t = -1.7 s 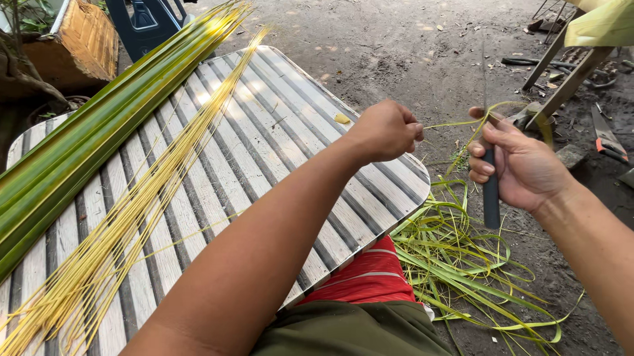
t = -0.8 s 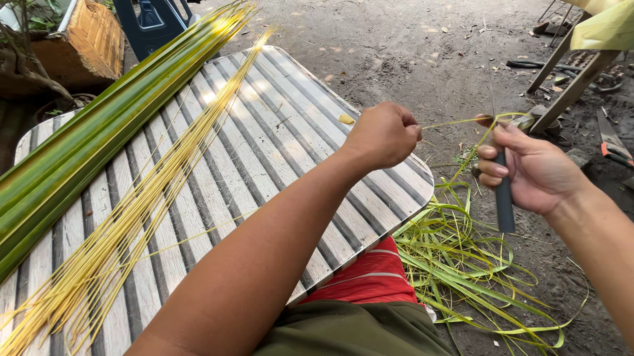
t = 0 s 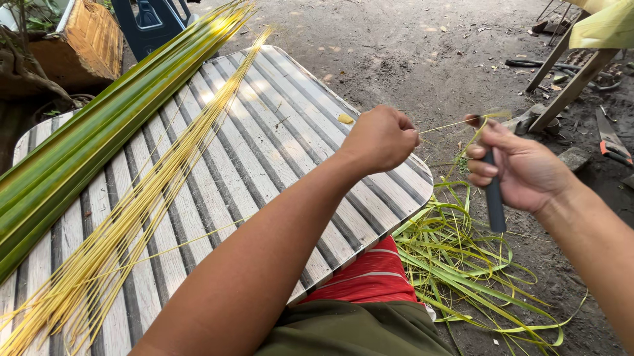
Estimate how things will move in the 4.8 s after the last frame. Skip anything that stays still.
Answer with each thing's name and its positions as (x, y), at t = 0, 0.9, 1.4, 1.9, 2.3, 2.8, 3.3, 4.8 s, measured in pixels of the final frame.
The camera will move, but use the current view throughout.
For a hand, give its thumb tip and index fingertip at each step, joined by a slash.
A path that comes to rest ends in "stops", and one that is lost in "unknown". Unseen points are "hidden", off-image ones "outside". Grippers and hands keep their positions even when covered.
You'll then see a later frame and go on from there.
grey-handled knife: (488, 150) (521, 203) (529, 203) (496, 162) (467, 140) (497, 144) (509, 158) (509, 185)
single thin palm midrib: (421, 133) (295, 86) (315, 89) (354, 100) (396, 137) (330, 99) hidden hidden
left hand: (416, 137)/(413, 139) (291, 91)/(293, 97) (312, 96)/(316, 104) (355, 104)/(358, 114) (392, 136)/(390, 145) (299, 96)/(305, 101) (285, 84)/(292, 86) (237, 21)/(251, 25)
right hand: (485, 127)/(485, 128) (512, 210)/(514, 203) (524, 213)/(532, 205) (499, 140)/(465, 151) (475, 122)/(443, 116) (506, 125)/(478, 125) (514, 139)/(488, 142) (499, 173)/(496, 163)

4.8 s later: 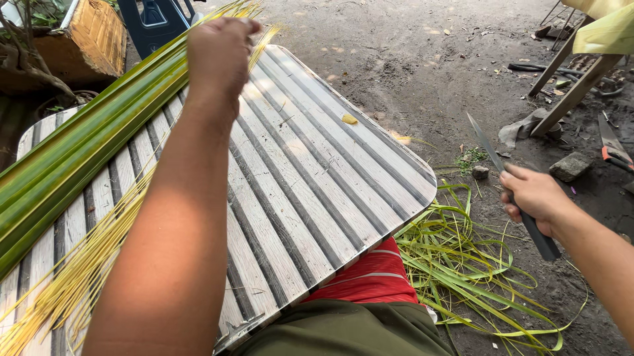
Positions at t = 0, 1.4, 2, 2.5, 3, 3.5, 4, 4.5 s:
grey-handled knife: (512, 189) (332, 102) (273, 138) (257, 143) (246, 140) stops
single green palm leaflet: hidden hidden hidden hidden hidden hidden (20, 150) (87, 160)
left hand: (245, 20)/(259, 24) (99, 138)/(103, 138) (209, 157)/(155, 144) (165, 173)/(166, 156) (183, 166)/(166, 152) (53, 192)/(31, 184) (20, 146)/(5, 145) (160, 112)/(164, 105)
right hand: (502, 177)/(499, 166) (313, 78)/(320, 83) (266, 127)/(272, 105) (240, 118)/(265, 115) (244, 111)/(251, 108) (244, 121)/(254, 119) (250, 121)/(256, 119) (252, 105)/(258, 114)

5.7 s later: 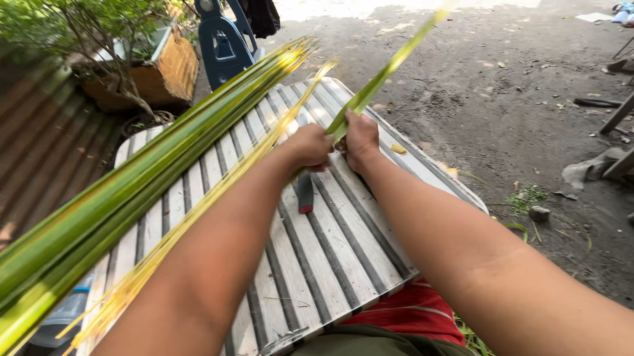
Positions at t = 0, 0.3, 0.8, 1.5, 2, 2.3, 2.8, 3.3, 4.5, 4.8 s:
single green palm leaflet: (342, 124) (346, 131) (349, 133) (385, 100) (382, 92) (361, 91) (383, 91) (453, 92) (446, 113) (421, 113)
left hand: (333, 138)/(331, 154) (327, 152)/(319, 170) (328, 161)/(318, 182) (368, 128)/(367, 143) (349, 124)/(353, 132) (345, 119)/(351, 133) (375, 128)/(374, 124) (367, 137)/(372, 135) (317, 146)/(320, 141) (389, 141)/(382, 137)
right hand: (349, 110)/(346, 117) (357, 112)/(356, 110) (363, 111)/(359, 113) (376, 122)/(371, 134) (377, 122)/(375, 133) (377, 122)/(373, 133) (367, 129)/(367, 130) (395, 117)/(393, 118) (407, 113)/(403, 115) (402, 113)/(398, 117)

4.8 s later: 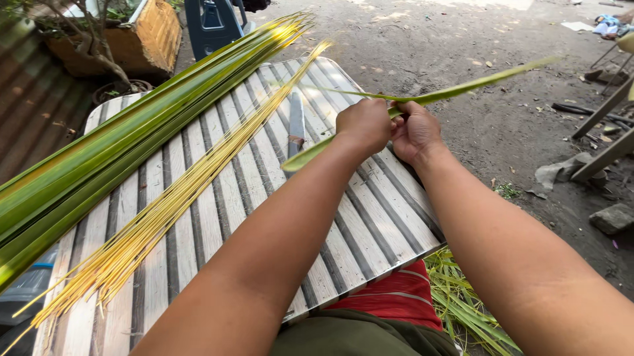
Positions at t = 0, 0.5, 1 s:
single green palm leaflet: (421, 100) (385, 108) (356, 121)
left hand: (387, 126)/(380, 121) (349, 113)/(352, 112) (324, 86)/(297, 87)

